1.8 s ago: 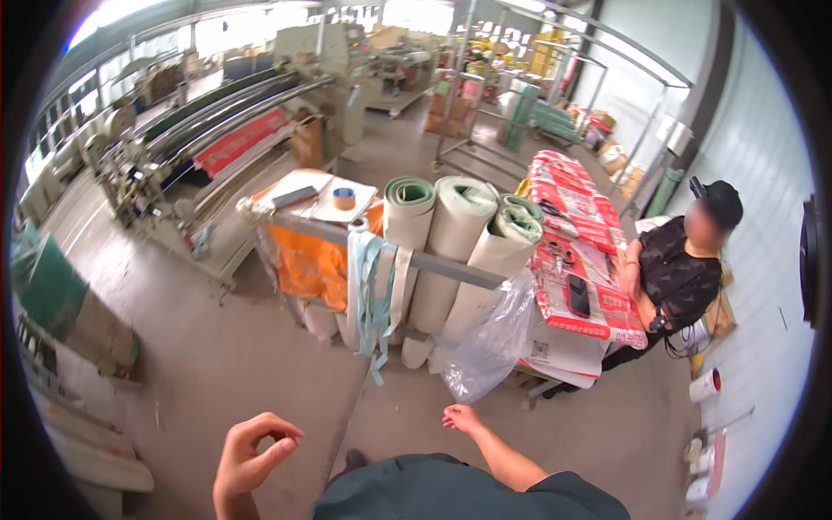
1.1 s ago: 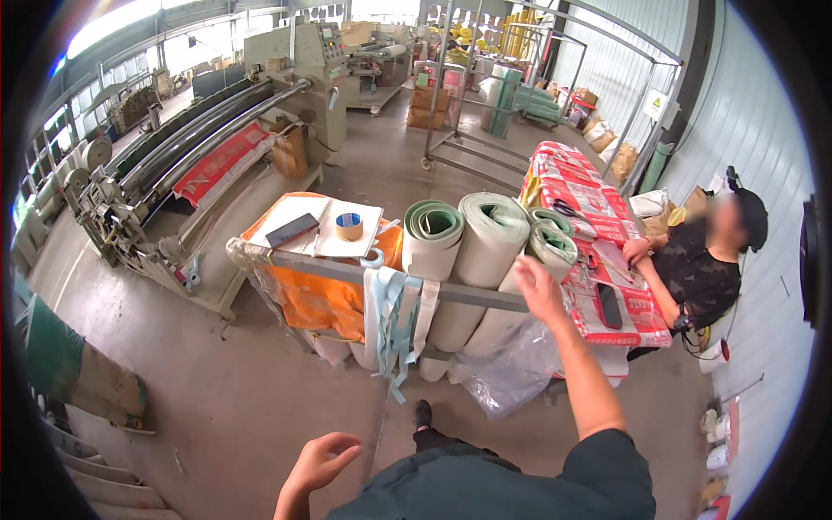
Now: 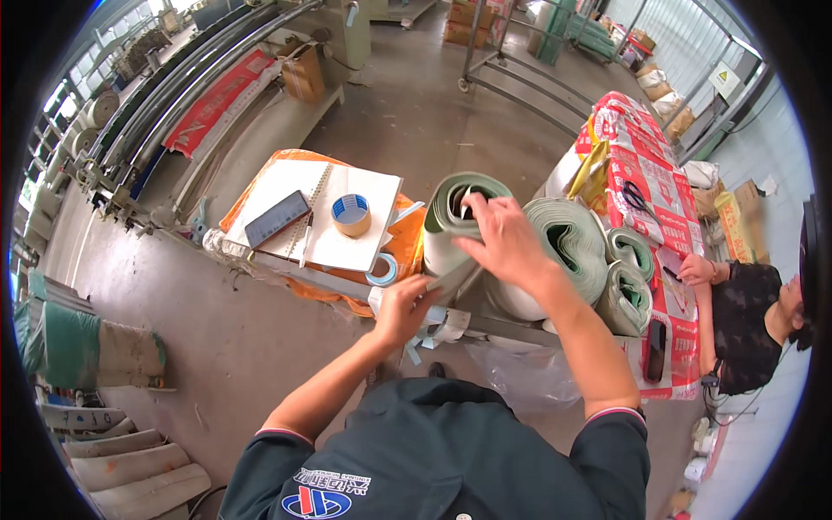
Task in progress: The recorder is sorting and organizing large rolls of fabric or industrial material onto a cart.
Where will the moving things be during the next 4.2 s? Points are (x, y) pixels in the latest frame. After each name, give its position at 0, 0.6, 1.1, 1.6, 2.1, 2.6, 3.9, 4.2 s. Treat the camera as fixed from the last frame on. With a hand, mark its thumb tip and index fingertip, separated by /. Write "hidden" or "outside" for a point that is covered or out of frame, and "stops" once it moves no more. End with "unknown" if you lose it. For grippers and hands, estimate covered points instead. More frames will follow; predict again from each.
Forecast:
white roll with dark green lining: (462, 224) (470, 234) (470, 246) (467, 272) (440, 262) stops
thick pale fabric roll: (556, 253) (556, 253) (556, 253) (556, 253) (556, 253) (556, 253) (552, 269) (537, 265)
left hand: (437, 294)/(437, 286) (435, 256)/(425, 259) (430, 269)/(424, 266) (417, 288)/(418, 276) (404, 224)/(413, 218) (555, 284)/(569, 253) (582, 273)/(578, 268) (608, 264)/(598, 255)
right hand: (460, 243)/(463, 206) (477, 260)/(471, 234) (458, 284)/(466, 262) (449, 315)/(460, 298) (506, 312)/(520, 284) (580, 326)/(586, 330) (605, 317)/(624, 295) (602, 318)/(624, 292)

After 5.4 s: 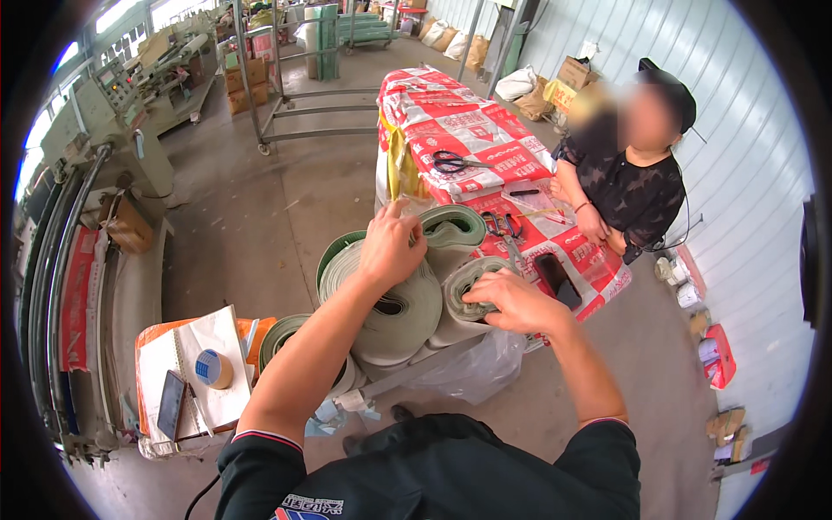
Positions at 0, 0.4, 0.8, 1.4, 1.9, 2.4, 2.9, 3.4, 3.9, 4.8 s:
left hand: (420, 235)/(414, 231) (437, 253)/(431, 246) (430, 257)/(421, 251) (428, 258)/(422, 256) (421, 250)/(419, 244) (442, 253)/(438, 242) (429, 254)/(425, 241) (429, 252)/(423, 239) (427, 252)/(421, 238) (435, 252)/(431, 238)
right hand: (490, 319)/(468, 302) (477, 282)/(469, 263) (440, 244)/(445, 246) (432, 236)/(443, 249) (429, 238)/(441, 248) (689, 406)/(682, 402) (744, 409)/(736, 401) (621, 426)/(613, 421) (509, 443)/(502, 445) (519, 429)/(512, 430)

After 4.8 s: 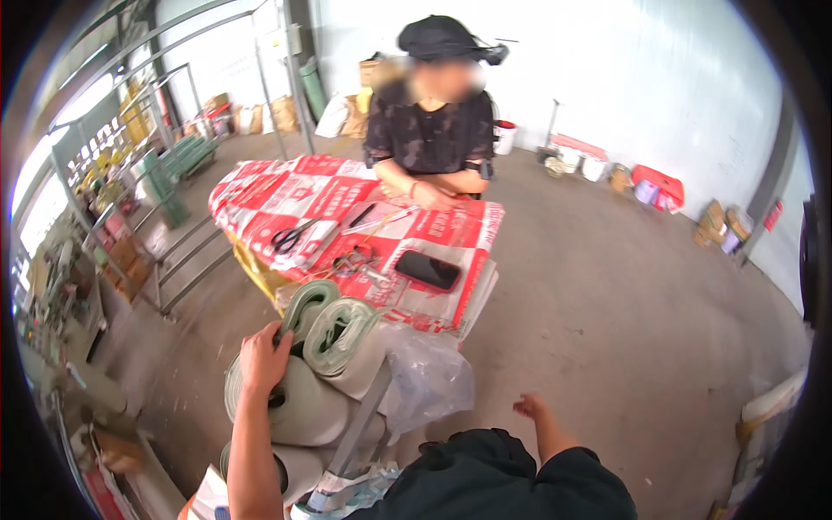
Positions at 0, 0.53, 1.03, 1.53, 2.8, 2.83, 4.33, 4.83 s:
right hand: (520, 393)/(517, 398) (643, 213)/(635, 223) (413, 288)/(411, 275) (319, 264)/(321, 244) (361, 394)/(342, 355) (366, 399)/(347, 359) (383, 413)/(366, 372) (281, 328)/(279, 290)

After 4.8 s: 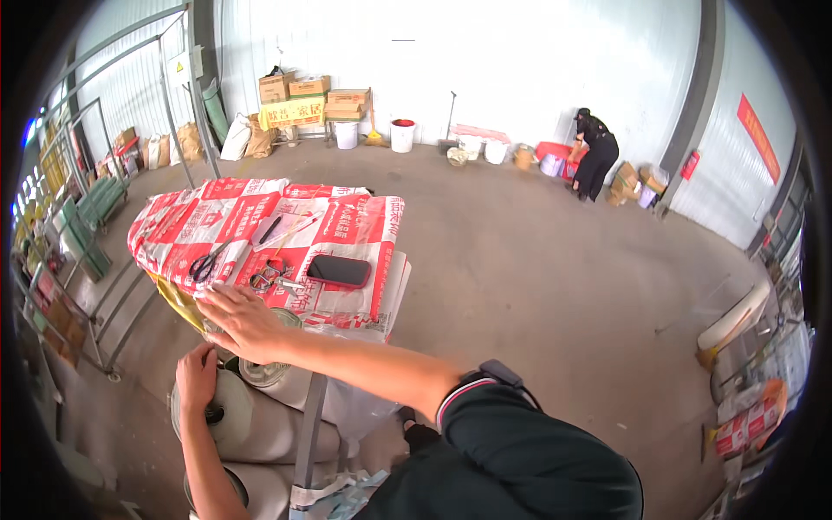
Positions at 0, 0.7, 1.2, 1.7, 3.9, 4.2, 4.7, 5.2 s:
left hand: (212, 354)/(212, 350) (214, 355)/(213, 349) (222, 354)/(218, 355) (227, 353)/(224, 353) stops
right hand: (214, 343)/(206, 306) (222, 342)/(221, 324) (223, 337)/(229, 324) (222, 325)/(232, 323) stops

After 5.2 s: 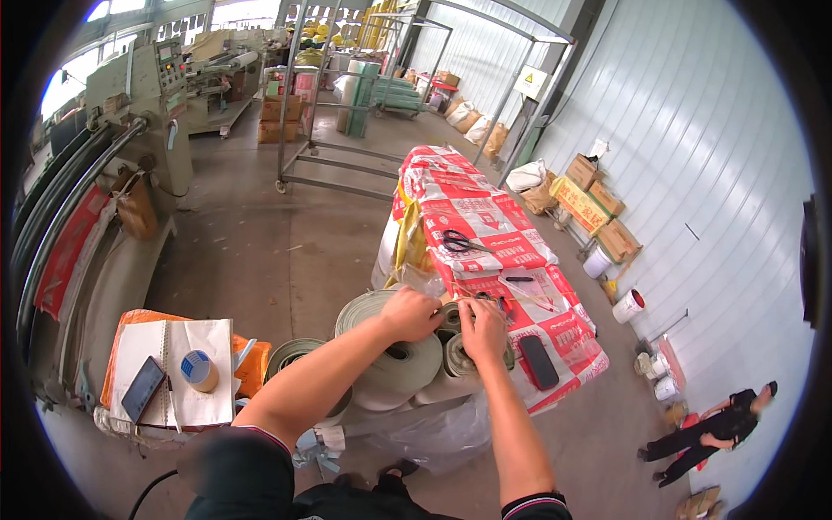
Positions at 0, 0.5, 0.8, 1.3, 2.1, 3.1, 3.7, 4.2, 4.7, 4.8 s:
left hand: (440, 320)/(432, 314) (439, 320)/(431, 315) (444, 321)/(437, 315) (429, 314)/(428, 304) (429, 316)/(427, 307) (432, 317)/(430, 307) (432, 317)/(429, 308) (419, 308)/(415, 300) (429, 313)/(423, 305) (431, 314)/(425, 306)
right hand: (462, 304)/(464, 305) (461, 304)/(464, 305) (467, 304)/(468, 307) (459, 302)/(463, 308) (456, 303)/(461, 307) (457, 303)/(461, 304) (456, 303)/(460, 303) (600, 430)/(604, 433) (672, 379)/(669, 376) (617, 336)/(623, 327)

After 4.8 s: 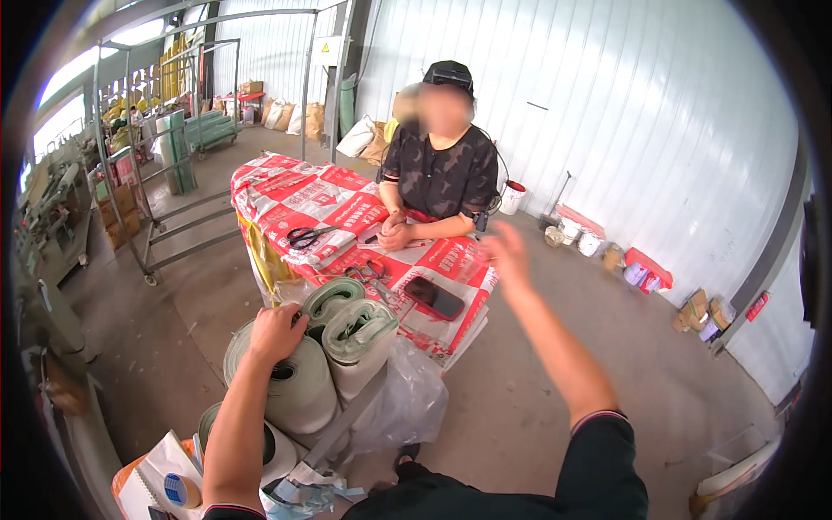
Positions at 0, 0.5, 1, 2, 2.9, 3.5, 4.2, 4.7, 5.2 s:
right hand: (491, 238)/(493, 226) (311, 291)/(323, 294) (316, 287)/(323, 287) stops

